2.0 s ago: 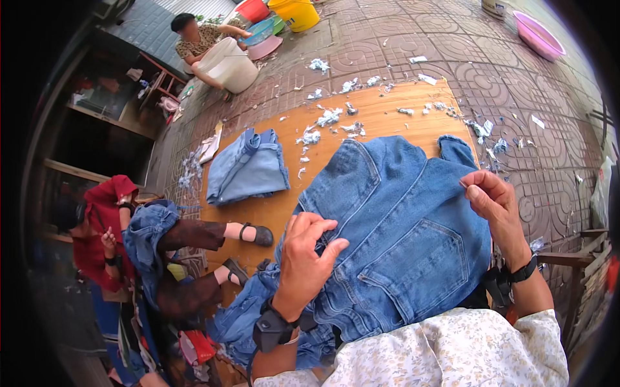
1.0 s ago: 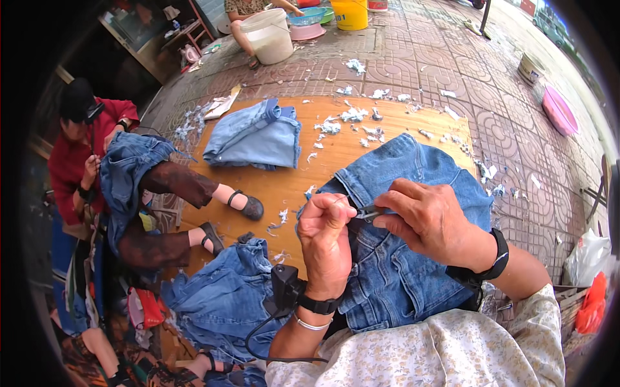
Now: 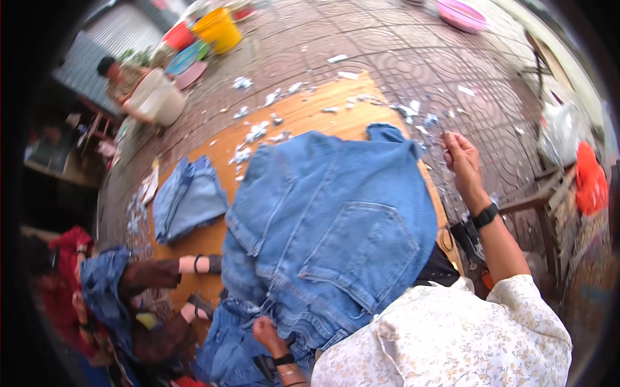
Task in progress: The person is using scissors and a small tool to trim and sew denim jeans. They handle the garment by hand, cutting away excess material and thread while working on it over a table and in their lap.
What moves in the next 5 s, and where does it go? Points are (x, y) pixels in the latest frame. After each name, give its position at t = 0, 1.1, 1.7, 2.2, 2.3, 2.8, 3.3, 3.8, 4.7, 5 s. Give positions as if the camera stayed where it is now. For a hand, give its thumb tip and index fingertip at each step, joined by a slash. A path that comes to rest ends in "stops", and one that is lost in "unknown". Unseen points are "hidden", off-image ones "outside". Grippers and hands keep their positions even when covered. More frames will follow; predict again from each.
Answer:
large metal scissors: (446, 232) (446, 232) (455, 228) (477, 215) (486, 203) (308, 290) (304, 301) (329, 290) (312, 229) (323, 226)
left hand: (266, 318)/(264, 319) (271, 332)/(278, 324) (242, 311)/(247, 312) outside outside (314, 280)/(297, 273) (324, 273)/(304, 264) (320, 274)/(317, 269) (335, 271)/(327, 266) (332, 276)/(326, 272)
right hand: (447, 134)/(441, 139) (437, 231)/(443, 227) (453, 244)/(457, 237) (466, 211)/(470, 212) (467, 197)/(472, 196) (336, 280)/(348, 260) (350, 255)/(348, 244) (365, 265)/(356, 249) (333, 242)/(332, 220) (342, 250)/(343, 229)

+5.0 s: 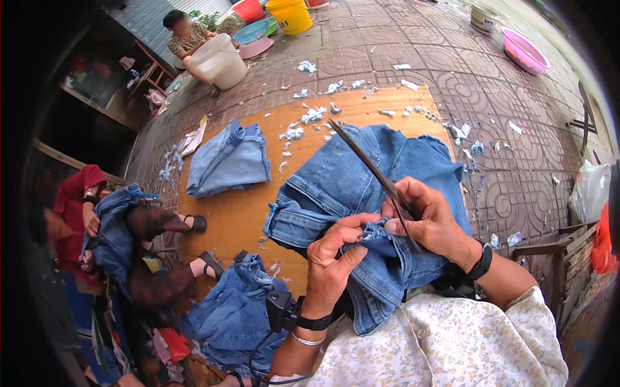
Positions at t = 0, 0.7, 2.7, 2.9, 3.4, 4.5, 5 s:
blue denim jeans with back pockets: (366, 201) (372, 192) (374, 187) (382, 191) (383, 194) (365, 209) (366, 205)
large metal scissors: (387, 187) (375, 209) (386, 202) (367, 205) (370, 231) (403, 151) (415, 233)
left hand: (370, 247)/(365, 242) (367, 248)/(362, 240) (359, 259)/(352, 253) (365, 257)/(355, 254) (361, 257)/(351, 255) (374, 248)/(368, 240) (375, 247)/(369, 236)
right hand: (384, 227)/(389, 207) (383, 247)/(386, 217) (401, 226)/(401, 209) (385, 226)/(390, 212) (386, 257)/(395, 231) (396, 193)/(405, 177) (421, 269)/(432, 221)

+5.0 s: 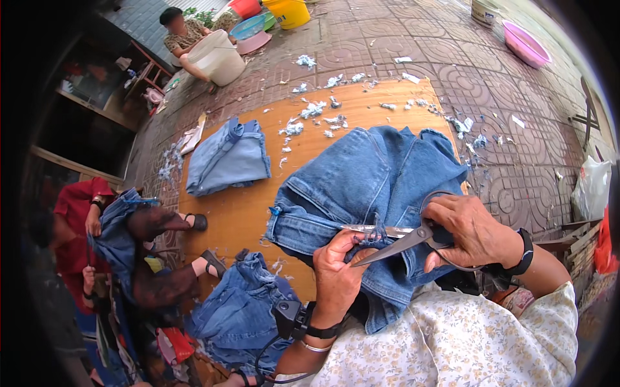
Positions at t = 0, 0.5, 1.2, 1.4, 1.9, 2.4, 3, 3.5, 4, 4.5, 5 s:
blue denim jeans with back pockets: (368, 205) (366, 207) (362, 210) (362, 211) (362, 212) (362, 214) (360, 215) (359, 204) (358, 224) stops
large metal scissors: (419, 234) (419, 232) (434, 222) (435, 220) (429, 224) (423, 226) (429, 220) (397, 214) (513, 117) (457, 192) (379, 226)
left hand: (378, 249)/(372, 238) (379, 246)/(372, 238) (385, 250)/(379, 238) (386, 252)/(380, 240) (386, 257)/(380, 237) (393, 258)/(365, 198) (390, 258)/(364, 198) (384, 263)/(362, 217) (352, 236)/(348, 214) (263, 263)/(258, 249) (343, 290)/(328, 275)
right hand: (426, 272)/(437, 222) (422, 266)/(443, 227) (442, 250)/(462, 212) (442, 253)/(464, 210) (435, 256)/(458, 212) (430, 259)/(452, 215) (436, 247)/(456, 211) (399, 218)/(400, 199) (509, 135)/(517, 122) (457, 244)/(459, 217) (373, 255)/(385, 232)

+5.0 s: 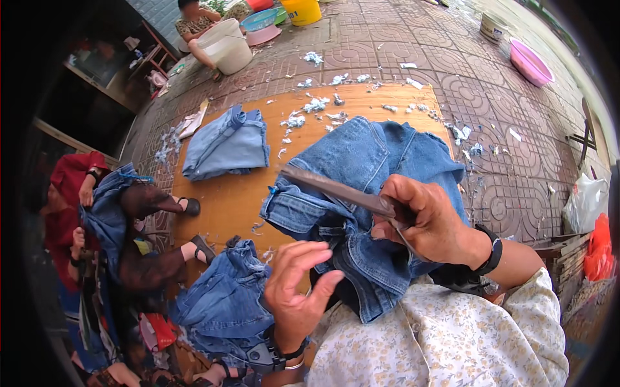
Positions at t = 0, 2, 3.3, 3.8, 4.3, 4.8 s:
blue denim jeans with back pockets: (363, 208) (371, 187) (365, 189) (363, 187) (362, 186) (361, 182)
large metal scissors: (381, 206) (440, 180) (404, 279) (410, 276) (411, 270) (437, 195)
left hand: (341, 271)/(327, 254) (417, 248)/(405, 210) (402, 242)/(399, 232) (391, 231)/(397, 232) (395, 235)/(398, 232) (394, 243)/(387, 234)
right hand: (374, 235)/(387, 212) (425, 206)/(445, 184) (418, 268)/(412, 253) (422, 255)/(422, 246) (426, 246)/(426, 239) (421, 239)/(431, 227)

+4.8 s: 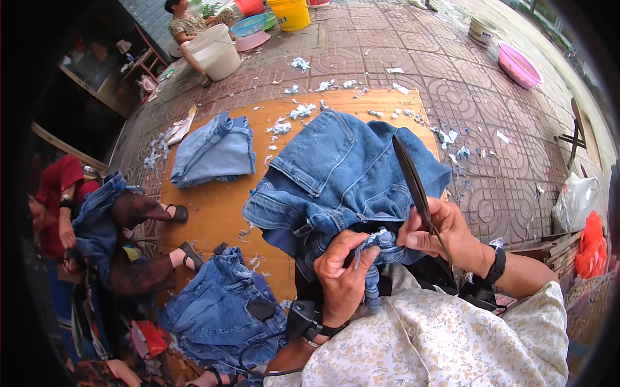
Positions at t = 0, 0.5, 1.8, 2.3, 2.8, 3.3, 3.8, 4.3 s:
large metal scissors: (420, 201) (391, 223) (411, 237) (410, 239) (423, 232) (417, 229) (514, 149) (483, 196)
left hand: (377, 249)/(370, 240) (394, 240)/(393, 235) (384, 246)/(386, 235) (382, 244)/(388, 238) (386, 245)/(387, 240) (400, 257)/(391, 249) (392, 261)/(383, 253) (392, 265)/(390, 258)
right hand: (404, 245)/(414, 233) (391, 241)/(402, 218) (415, 270)/(431, 231) (410, 274)/(429, 240) (423, 251)/(436, 238) (407, 254)/(417, 232) (482, 164)/(491, 158) (466, 209)/(476, 198)

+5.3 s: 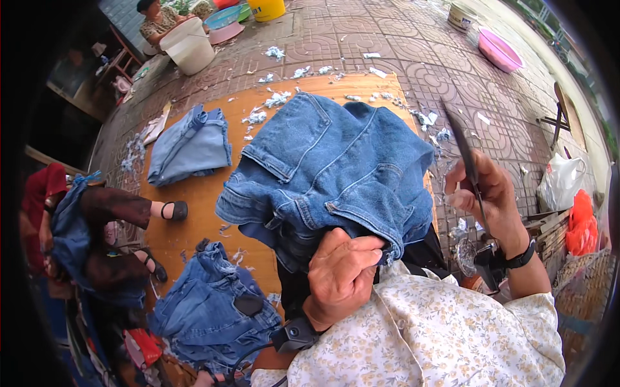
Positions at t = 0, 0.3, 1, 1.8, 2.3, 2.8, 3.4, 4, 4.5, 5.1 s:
large metal scissors: (471, 172) (442, 234) (423, 232) (421, 234) (424, 230) (434, 219) (427, 224) (434, 232) (431, 229) (359, 175)
left hand: (372, 252)/(376, 255) (377, 252)/(380, 245) (385, 255)/(376, 247) (379, 253)/(371, 251) (382, 255)/(376, 243) (381, 240)/(378, 232) (381, 239)/(378, 232) (377, 241)/(374, 231) (377, 233)/(376, 227) (374, 245)/(367, 241)
right hand: (450, 212)/(457, 186) (446, 273)/(451, 220) (430, 267)/(442, 215) (429, 268)/(445, 228) (427, 250)/(444, 223) (426, 260)/(449, 212) (426, 249)/(450, 214) (429, 259)/(454, 221) (415, 244)/(426, 211) (359, 209)/(360, 187)

